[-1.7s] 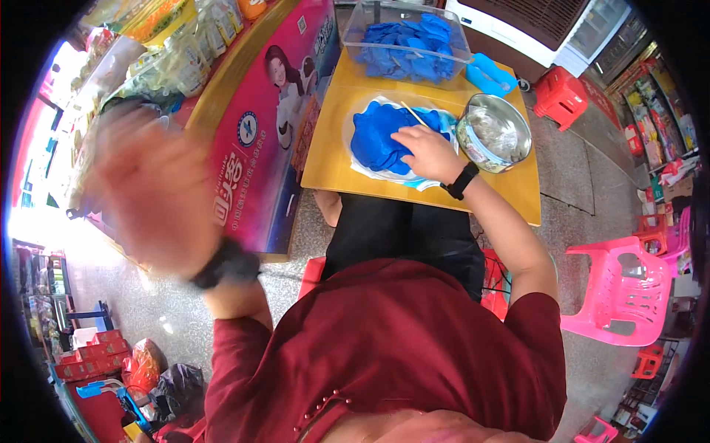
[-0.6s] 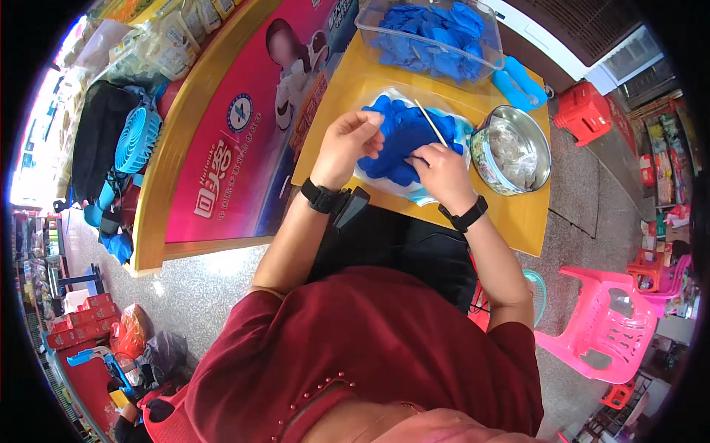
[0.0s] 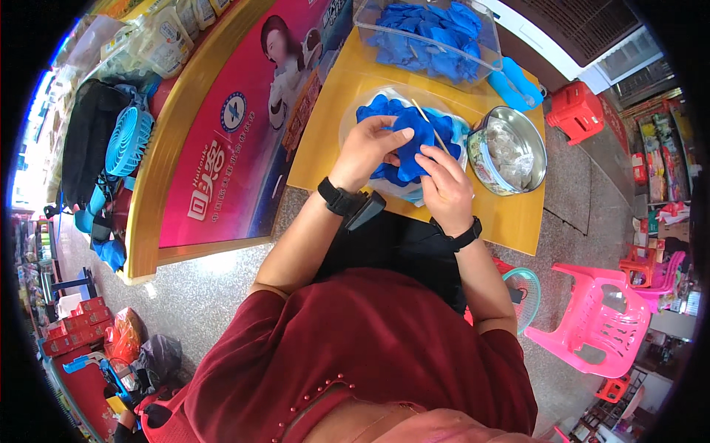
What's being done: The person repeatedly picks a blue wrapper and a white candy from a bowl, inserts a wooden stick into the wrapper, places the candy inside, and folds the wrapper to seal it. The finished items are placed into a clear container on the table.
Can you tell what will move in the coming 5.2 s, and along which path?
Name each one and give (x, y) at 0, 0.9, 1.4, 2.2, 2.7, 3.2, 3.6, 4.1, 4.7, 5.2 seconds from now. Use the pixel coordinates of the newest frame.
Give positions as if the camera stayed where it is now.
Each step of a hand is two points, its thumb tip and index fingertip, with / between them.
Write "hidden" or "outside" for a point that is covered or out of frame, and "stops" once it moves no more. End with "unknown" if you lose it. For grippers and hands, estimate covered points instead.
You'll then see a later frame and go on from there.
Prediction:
blue fabric wrapper: (412, 142) (427, 127) (432, 125) (435, 140) (438, 159) (428, 162) (420, 153) (436, 150) (417, 143) (381, 115)
left hand: (406, 130)/(406, 124) (422, 129)/(416, 111) (426, 133)/(423, 112) (422, 141)/(422, 111) (430, 148)/(445, 120) (440, 157)/(442, 135) (418, 153)/(426, 133) (424, 143)/(427, 126) (426, 148)/(429, 117) (369, 91)/(387, 90)
right hand: (426, 174)/(420, 159) (440, 140)/(460, 126) (439, 143)/(444, 143) (436, 148)/(436, 151) (449, 149)/(447, 147) (437, 159)/(438, 153) (434, 160)/(433, 162) (456, 151)/(446, 149) (437, 155)/(437, 150) (440, 154)/(446, 146)

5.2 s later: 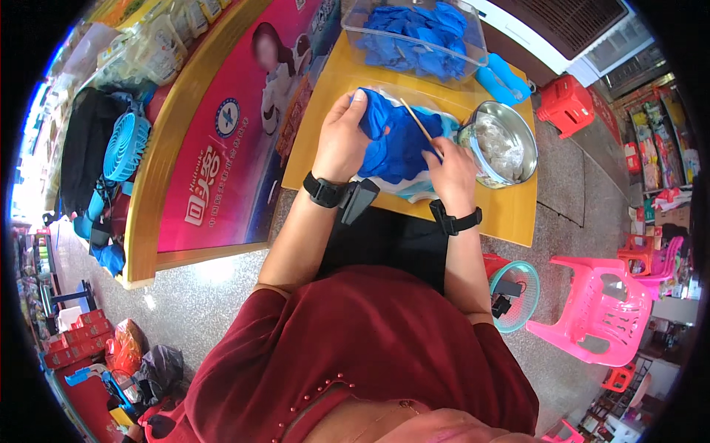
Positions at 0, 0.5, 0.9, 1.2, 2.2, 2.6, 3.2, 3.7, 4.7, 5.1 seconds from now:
blue fabric wrapper: (372, 114) (346, 109) (346, 109) (356, 106) (378, 111) (383, 112) (389, 113) (384, 115) (386, 114) (406, 102)
wooden stick: (422, 128) (388, 129) (386, 140) (394, 143) (400, 144) (401, 148) (406, 149) (399, 150) (411, 152) (425, 136)
left hand: (360, 92)/(377, 90) (334, 86)/(361, 89) (331, 83)/(359, 87) (370, 94)/(377, 93) (372, 98)/(393, 103) (383, 104)/(393, 105) (394, 110)/(407, 115) (387, 106)/(395, 111) (397, 113)/(399, 111) (404, 119)/(415, 113)
right hand: (431, 152)/(437, 143) (421, 169)/(419, 154) (422, 177)/(418, 161) (415, 173)/(414, 160) (411, 161)/(399, 178) (409, 161)/(397, 176) (413, 159)/(396, 173) (409, 161)/(394, 176) (418, 165)/(410, 175) (433, 160)/(424, 168)

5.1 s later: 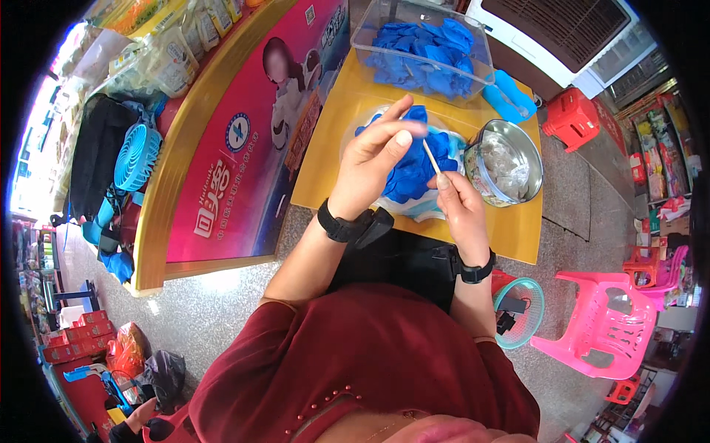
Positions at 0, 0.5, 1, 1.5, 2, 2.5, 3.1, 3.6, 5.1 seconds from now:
blue fabric wrapper: (414, 124) (418, 134) (400, 139) (401, 136) (405, 147) (402, 148) (416, 133) (409, 146) (409, 152)
wooden stick: (432, 157) (440, 157) (419, 174) (426, 165) (428, 183) (417, 184) (433, 167) (427, 177) (431, 183)
left hand: (411, 141)/(422, 134) (414, 143)/(411, 153) (414, 141)/(412, 144) (390, 126)/(402, 132) (402, 134)/(413, 131) (405, 133)/(413, 127) (409, 134)/(414, 137) (409, 132)/(413, 134) (412, 130)/(413, 124)
right hand: (440, 180)/(431, 187) (445, 176)/(435, 182) (426, 186)/(419, 194) (432, 184)/(421, 193) (435, 196)/(423, 203) (430, 197)/(419, 207) (442, 187)/(431, 190) (434, 191)/(426, 192) (433, 188)/(419, 195)

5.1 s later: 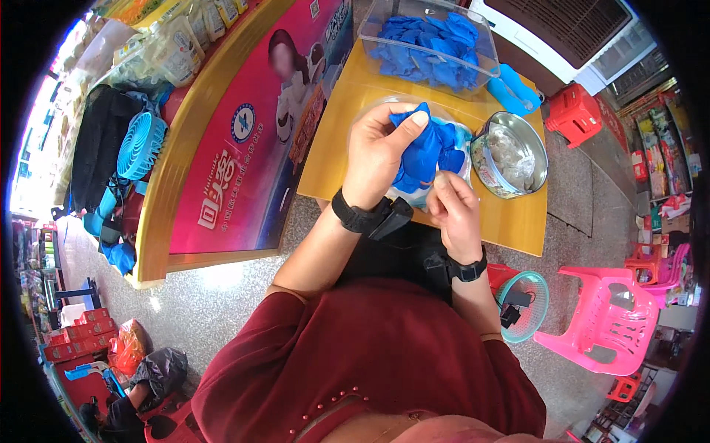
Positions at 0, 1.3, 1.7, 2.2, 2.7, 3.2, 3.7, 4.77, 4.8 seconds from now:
blue fabric wrapper: (418, 140) (428, 133) (437, 148) (400, 127) (439, 123) (441, 129) (442, 125) (429, 132) (427, 130)
wooden stick: (439, 172) (448, 158) (452, 170) (429, 146) hidden hidden hidden (448, 156) (448, 156)
left hand: (421, 117)/(421, 111) (420, 117)/(426, 124) (434, 132)/(434, 148) (398, 104)/(408, 112) (428, 123)/(437, 121) (434, 134)/(412, 105) (433, 135)/(431, 122) (421, 137)/(419, 130) (419, 136)/(418, 130)
right hand: (442, 177)/(427, 184) (453, 173)/(450, 169) (453, 175)/(449, 173) (446, 154)/(446, 135) (453, 142)/(450, 141) (449, 148)/(451, 151) (443, 146)/(442, 143) (467, 148)/(463, 144) (477, 146)/(473, 141)

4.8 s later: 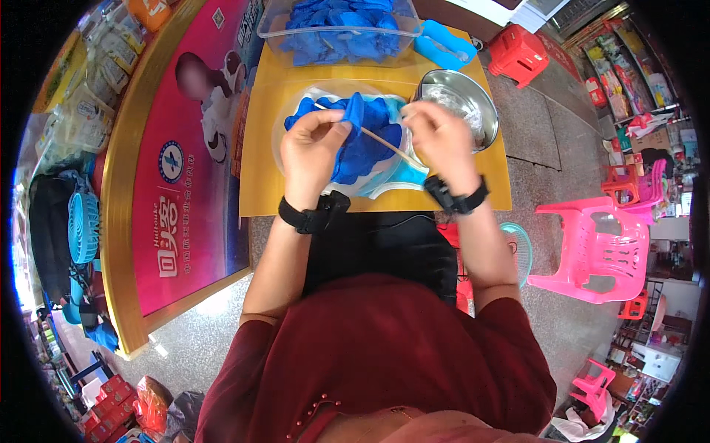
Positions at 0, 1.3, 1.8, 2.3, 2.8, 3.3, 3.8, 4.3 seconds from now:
blue fabric wrapper: (353, 114) (345, 111) (347, 111) (344, 109) (329, 98) (340, 96) (342, 96) (347, 100)
whitish candy in clear packet: hidden (446, 114) (467, 101) (477, 99) (351, 140) (356, 123) (348, 135) (358, 131)
left hand: (346, 124)/(343, 117) (336, 121)/(336, 114) (339, 121)/(338, 112) (336, 118)/(335, 112) (328, 114)/(325, 104) (338, 114)/(333, 100) (334, 113)/(330, 105) (343, 117)/(335, 105)
right hand: (413, 116)/(408, 112) (453, 119)/(442, 101) (471, 94)/(465, 91) (489, 79)/(475, 77) (337, 126)/(336, 123) (351, 110)/(358, 101) (347, 113)/(349, 109) (357, 115)/(357, 103)

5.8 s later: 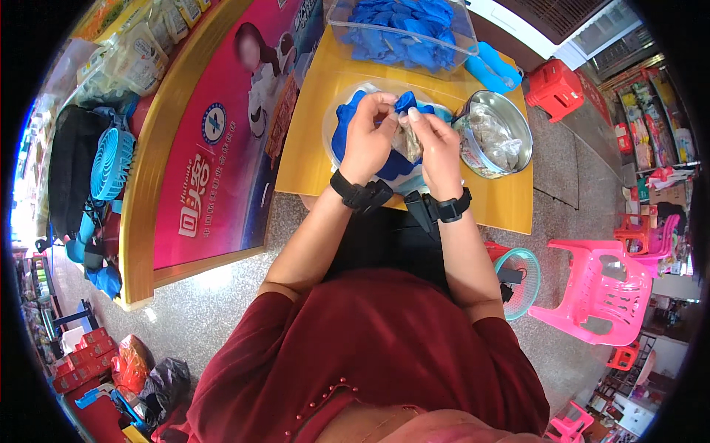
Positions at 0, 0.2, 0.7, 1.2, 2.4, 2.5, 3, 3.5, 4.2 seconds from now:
left hand: (395, 118)/(393, 101) (397, 118)/(394, 98) (402, 121)/(409, 104) (401, 118)/(401, 98) (401, 121)/(401, 115) (401, 121)/(400, 115) (405, 119)/(402, 115) (396, 118)/(395, 110) (407, 119)/(404, 116)
right hand: (408, 117)/(407, 116) (411, 113)/(410, 116) (413, 118)/(420, 118) (413, 119)/(411, 119) (417, 120)/(420, 117) (418, 118)/(421, 115) (419, 121)/(426, 112) (412, 130)/(416, 118) (427, 123)/(427, 117)

